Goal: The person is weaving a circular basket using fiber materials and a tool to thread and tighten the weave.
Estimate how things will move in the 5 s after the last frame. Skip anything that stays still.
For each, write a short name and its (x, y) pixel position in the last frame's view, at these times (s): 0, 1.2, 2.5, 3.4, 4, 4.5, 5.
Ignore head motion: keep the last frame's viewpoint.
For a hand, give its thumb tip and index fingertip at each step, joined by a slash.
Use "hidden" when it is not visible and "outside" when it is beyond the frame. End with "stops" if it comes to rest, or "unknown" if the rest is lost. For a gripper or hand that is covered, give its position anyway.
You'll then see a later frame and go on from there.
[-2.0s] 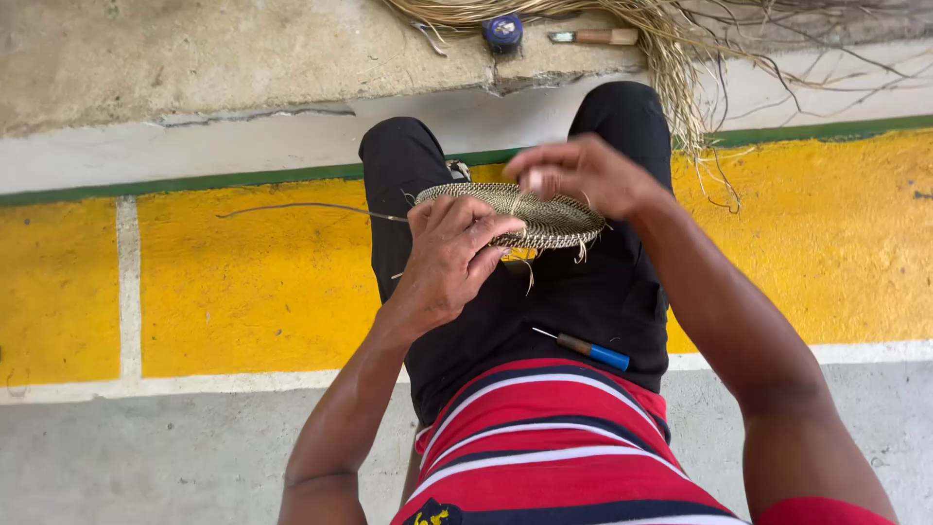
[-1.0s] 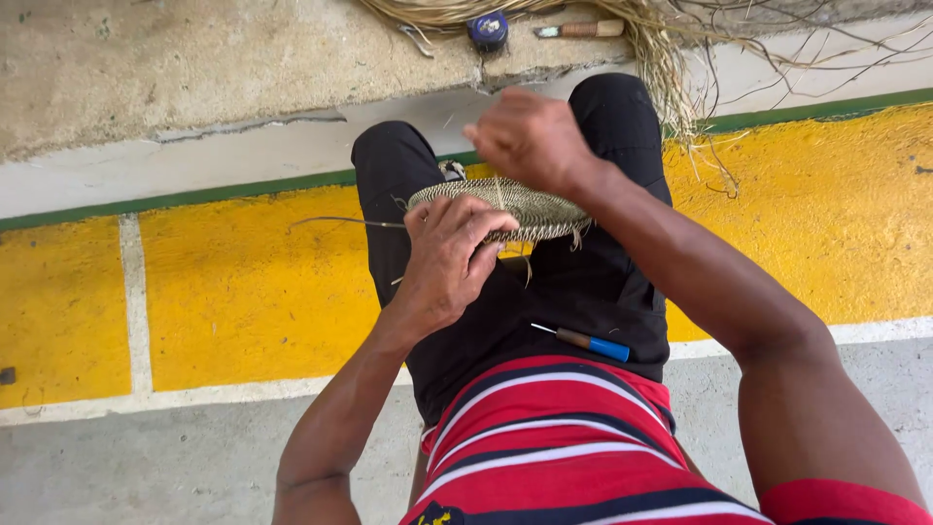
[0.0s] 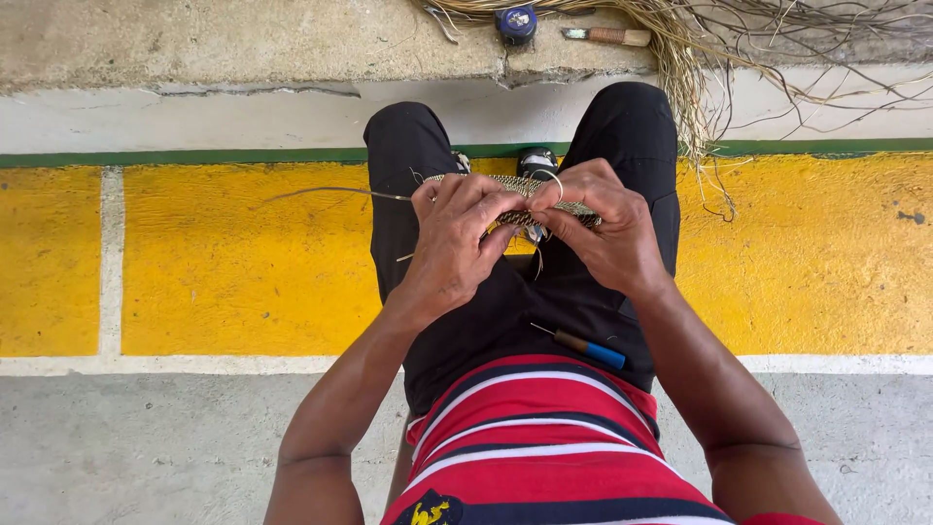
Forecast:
round woven fiber basket: (513, 201) (524, 205) (508, 205) (519, 208) (515, 208) (528, 211) (536, 216)
left hand: (518, 232)/(524, 201) (516, 238)/(526, 211) (515, 231)/(515, 203) (513, 245)/(521, 220) (516, 244)/(520, 220) (516, 244)/(521, 220) (527, 251)/(528, 223)
right hand: (537, 219)/(537, 205) (503, 153)/(529, 163) (530, 216)/(531, 200) (519, 218)/(501, 209) (506, 188)/(514, 187) (503, 141)/(526, 141) (581, 244)/(576, 226)

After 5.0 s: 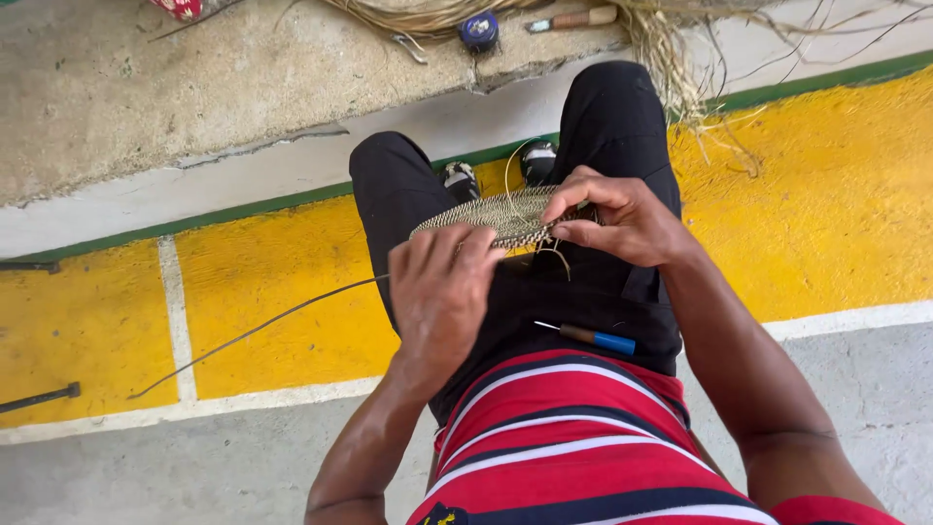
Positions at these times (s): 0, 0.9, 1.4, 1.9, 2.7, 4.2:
round woven fiber basket: (504, 219) (498, 216) (494, 219) (489, 216) (500, 226) (494, 237)
left hand: (501, 255)/(491, 230) (488, 270)/(476, 253) (460, 256)/(452, 244) (522, 271)/(514, 244) (498, 269)/(501, 253) (495, 253)/(511, 221)
right hand: (558, 236)/(550, 219) (523, 249)/(524, 232) (523, 258)/(510, 249) (532, 264)/(522, 216) (550, 252)/(532, 248) (597, 269)/(572, 266)

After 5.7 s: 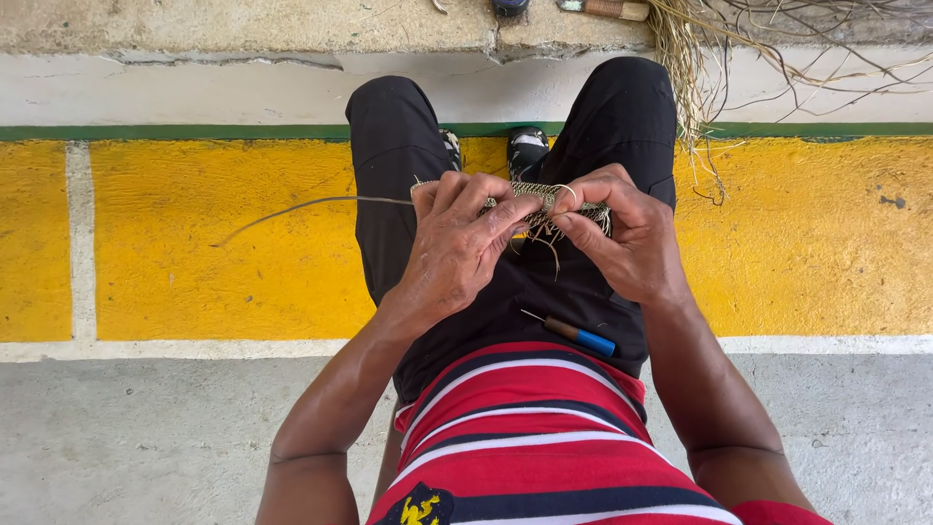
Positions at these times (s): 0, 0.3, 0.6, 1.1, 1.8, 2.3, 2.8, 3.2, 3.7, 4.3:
left hand: (520, 229)/(540, 202) (520, 230)/(539, 203) (520, 230)/(539, 204) (520, 238)/(541, 215) (516, 224)/(530, 204) (516, 231)/(524, 201) (524, 237)/(527, 203) (518, 238)/(527, 201) (519, 245)/(527, 216) (519, 247)/(526, 219)
right hand: (558, 220)/(562, 203) (558, 215)/(565, 200) (541, 221)/(552, 208) (528, 213)/(513, 205) (500, 139)/(535, 150) (568, 258)/(556, 248) (543, 212)/(546, 198) (536, 220)/(541, 204) (526, 214)/(508, 205) (523, 175)/(507, 160)

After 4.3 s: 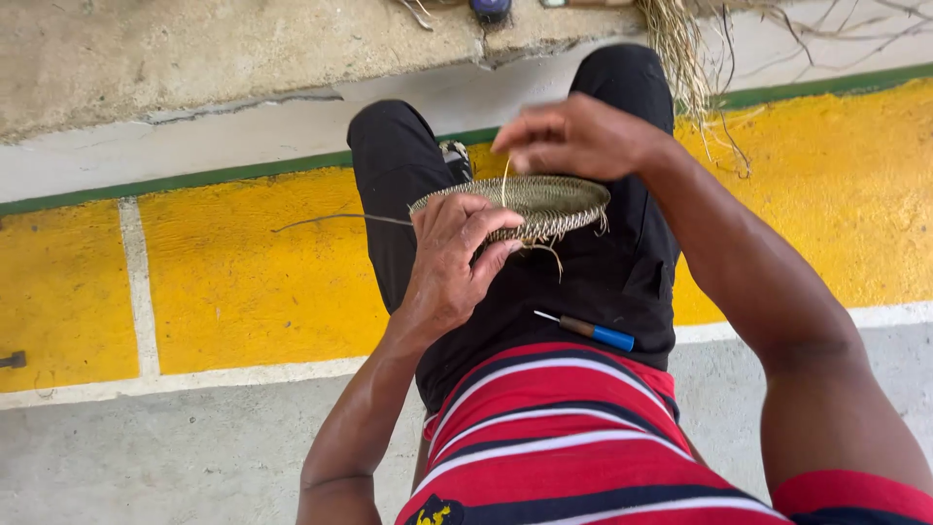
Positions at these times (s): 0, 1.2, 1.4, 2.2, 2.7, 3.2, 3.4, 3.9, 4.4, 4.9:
left hand: (517, 247)/(520, 219) (506, 253)/(495, 228) (502, 245)/(499, 232) (471, 262)/(461, 245) (486, 250)/(455, 248) (499, 265)/(478, 247) (504, 258)/(485, 244) (524, 245)/(523, 222) (528, 248)/(522, 224) (513, 246)/(542, 207)
right hand: (516, 176)/(499, 163) (525, 246)/(529, 227) (530, 243)/(534, 225) (541, 233)/(531, 217) (541, 243)/(526, 230) (550, 251)/(531, 205) (563, 261)/(547, 206) (566, 208)/(558, 189) (527, 187)/(538, 206) (565, 196)/(557, 207)

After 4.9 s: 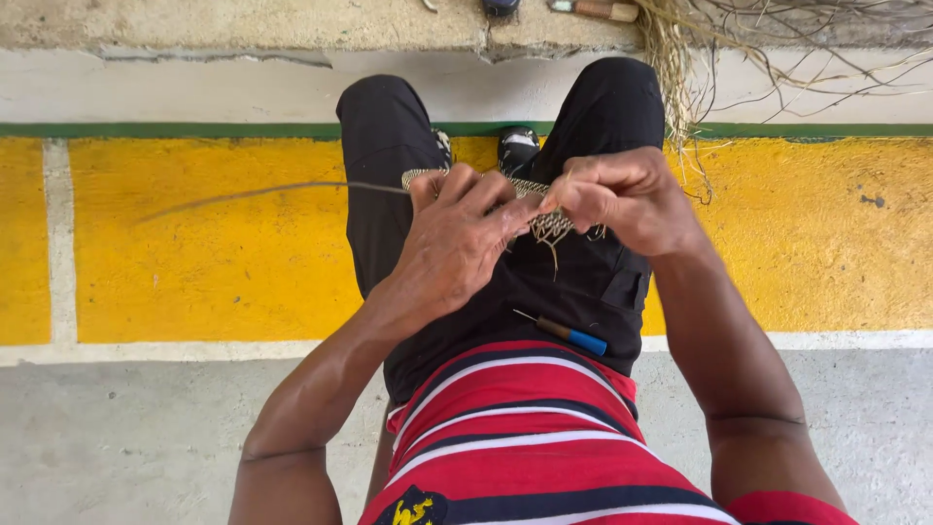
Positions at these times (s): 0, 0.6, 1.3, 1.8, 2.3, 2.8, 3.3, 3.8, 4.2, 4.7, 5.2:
left hand: (511, 236)/(547, 200) (509, 227)/(544, 199) (503, 227)/(540, 198) (513, 235)/(539, 212) (518, 218)/(521, 194) (505, 205)/(518, 193) (506, 209)/(528, 195) (509, 208)/(526, 190) (510, 219)/(531, 207) (507, 216)/(508, 196) (513, 219)/(509, 207)
right hand: (571, 191)/(560, 202) (556, 231)/(563, 207) (549, 219)/(548, 192) (525, 211)/(510, 209) (525, 187)/(516, 190) (538, 190)/(528, 194) (543, 208)/(539, 184) (523, 214)/(537, 197) (526, 198)/(504, 189) (518, 174)/(503, 180) (517, 197)/(541, 196)

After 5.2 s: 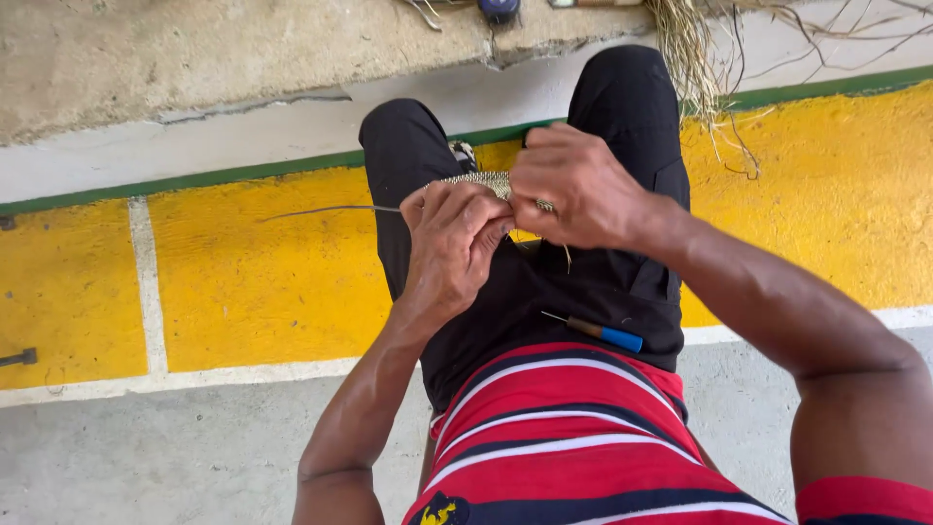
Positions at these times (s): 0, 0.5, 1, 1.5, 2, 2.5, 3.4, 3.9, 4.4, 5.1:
round woven fiber basket: (501, 197) (508, 207) (505, 210) (503, 212) (503, 215) (511, 214) (505, 213) (500, 213) (515, 207) (524, 211)
left hand: (514, 224)/(509, 213) (514, 234)/(521, 205) (515, 234)/(522, 200) (518, 235)/(523, 199) (513, 256)/(526, 235) (516, 264)/(527, 246) (519, 262)/(511, 240) (517, 248)/(500, 205) (492, 233)/(533, 192) (510, 234)/(510, 193)
right hand: (517, 203)/(538, 198) (536, 200)/(531, 191) (532, 218)/(524, 198) (520, 223)/(520, 208) (533, 227)/(515, 221) (513, 203)/(510, 205) (518, 236)/(522, 236) (536, 231)/(524, 216) (539, 216)/(527, 198) (538, 208)/(526, 195)

